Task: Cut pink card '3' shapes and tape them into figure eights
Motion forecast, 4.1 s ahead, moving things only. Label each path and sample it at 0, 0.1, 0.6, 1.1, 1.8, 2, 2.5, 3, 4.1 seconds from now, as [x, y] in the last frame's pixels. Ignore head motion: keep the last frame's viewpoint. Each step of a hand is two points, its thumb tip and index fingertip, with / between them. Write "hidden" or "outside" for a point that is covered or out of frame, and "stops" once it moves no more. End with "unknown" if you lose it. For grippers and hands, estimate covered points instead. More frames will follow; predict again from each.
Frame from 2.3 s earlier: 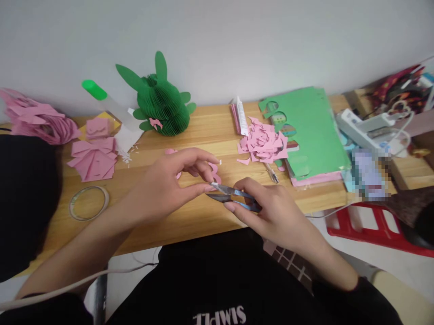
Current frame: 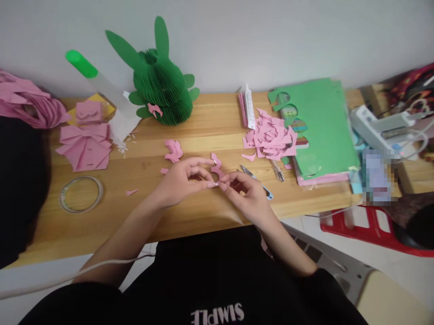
small white tape piece: [217, 184] [216, 184] [224, 175] [219, 174] hidden hidden hidden hidden hidden
left hand: [218, 183]/[215, 165] [217, 182]/[215, 166] [209, 180]/[213, 171] [214, 197]/[217, 183] [215, 198]/[217, 182] [215, 197]/[217, 181] [217, 200]/[218, 180] [217, 199]/[217, 180] [210, 178]/[220, 173]
right hand: [222, 184]/[221, 183] [218, 184]/[219, 185] [224, 175]/[224, 180] [219, 172]/[219, 176] [220, 174]/[219, 175] [221, 174]/[220, 176] [221, 174]/[220, 176] [227, 179]/[220, 173] [219, 172]/[221, 175]

